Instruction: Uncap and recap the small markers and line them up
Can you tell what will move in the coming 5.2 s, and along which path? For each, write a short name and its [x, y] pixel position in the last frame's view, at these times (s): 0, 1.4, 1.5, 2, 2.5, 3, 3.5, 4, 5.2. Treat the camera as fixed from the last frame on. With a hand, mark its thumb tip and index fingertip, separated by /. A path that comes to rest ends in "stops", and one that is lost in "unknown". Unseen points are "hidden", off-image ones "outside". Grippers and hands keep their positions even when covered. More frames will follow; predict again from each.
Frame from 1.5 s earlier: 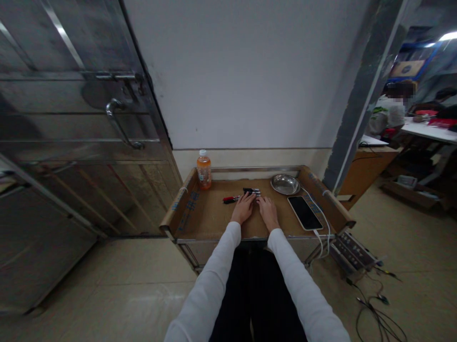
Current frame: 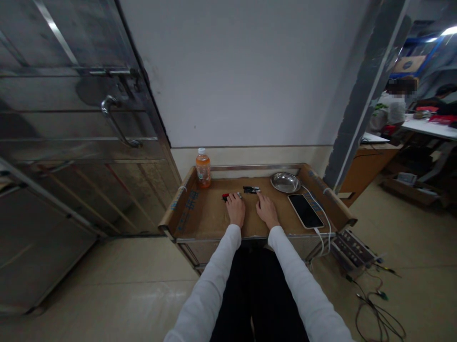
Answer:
left hand: [239, 200]/[237, 197] [248, 202]/[250, 197] [249, 202]/[252, 198] [250, 202]/[255, 199] [247, 201]/[251, 199] [250, 200]/[254, 200] [249, 200]/[253, 200] [248, 200]/[252, 199] [250, 201]/[254, 193]

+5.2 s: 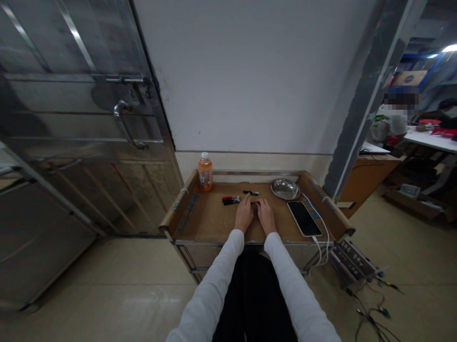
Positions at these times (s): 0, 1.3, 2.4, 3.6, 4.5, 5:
small black marker: [254, 203] [234, 206] [230, 205] stops
small black marker: [251, 192] [251, 192] [251, 192] [251, 192] [257, 201] [257, 201]
left hand: [250, 206]/[253, 198] [236, 208]/[234, 202] [240, 207]/[240, 199] [251, 204]/[256, 197] stops

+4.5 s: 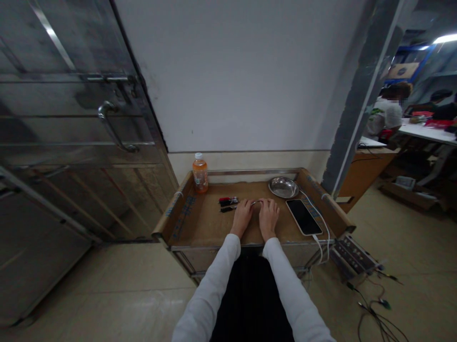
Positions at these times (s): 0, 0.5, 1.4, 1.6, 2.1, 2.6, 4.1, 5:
small black marker: [255, 201] [255, 201] [229, 208] [229, 207] [229, 206] [229, 206] [238, 205] [250, 203]
left hand: [252, 207]/[254, 202] [252, 206]/[254, 199] [238, 209]/[237, 205] [238, 209]/[237, 206] [245, 210]/[247, 207] [246, 210]/[248, 209] [241, 209]/[240, 205] [252, 207]/[251, 200]
right hand: [263, 204]/[261, 201] [261, 203]/[259, 201] [256, 209]/[254, 200] [256, 209]/[254, 202] [256, 210]/[252, 208] stops

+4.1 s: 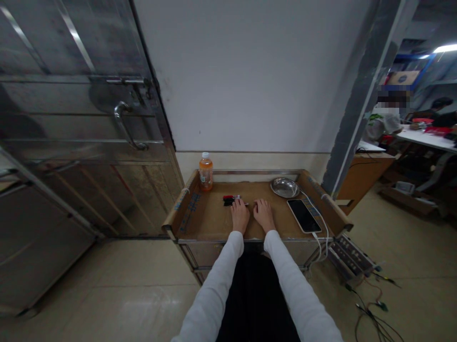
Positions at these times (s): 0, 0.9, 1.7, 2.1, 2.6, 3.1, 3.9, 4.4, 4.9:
small black marker: [231, 201] [231, 201] [231, 201] [231, 201] [231, 201] [231, 201] [231, 201] [233, 201] [251, 203]
small black marker: [241, 203] [253, 201] [249, 199] [252, 203] [254, 204] [255, 202] [255, 197] stops
left hand: [244, 207]/[243, 203] [255, 205]/[254, 198] [243, 200]/[243, 194] [249, 205]/[252, 203] [250, 207]/[254, 204] [250, 205]/[251, 203] [248, 206]/[249, 201] [239, 205]/[239, 203] [253, 203]/[251, 199]

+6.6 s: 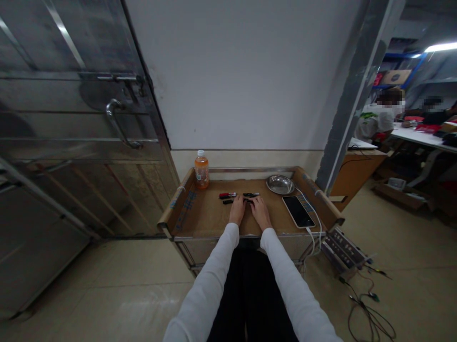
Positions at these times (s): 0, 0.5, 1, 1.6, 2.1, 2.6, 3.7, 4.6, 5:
small black marker: [229, 201] [229, 201] [229, 201] [229, 201] [248, 201] stops
left hand: [245, 201]/[246, 199] [246, 204]/[248, 204] [245, 203]/[246, 202] [236, 200]/[234, 199] [250, 202]/[250, 196] [242, 197]/[242, 193] [245, 203]/[249, 201] [247, 206]/[252, 203] [251, 207]/[253, 206]

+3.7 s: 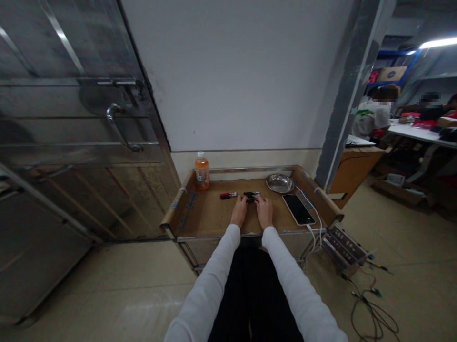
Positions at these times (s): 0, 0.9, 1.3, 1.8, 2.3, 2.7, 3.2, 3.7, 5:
small black marker: [228, 197] [228, 197] [228, 197] [228, 197] [228, 197] [228, 197] [249, 198] [247, 198] [253, 201]
left hand: [246, 203]/[249, 200] [248, 205]/[253, 202] [251, 206]/[254, 205] [246, 203]/[247, 202] [240, 202]/[242, 199] [232, 201]/[232, 196] [248, 203]/[250, 197] [248, 200]/[245, 194] [250, 205]/[250, 203]
right hand: [257, 201]/[255, 197] [254, 205]/[248, 197] [258, 203]/[255, 200] [258, 204]/[252, 200] [258, 203]/[255, 201] [254, 205]/[249, 205] [256, 203]/[252, 195] [253, 203]/[249, 200] [261, 200]/[257, 197]

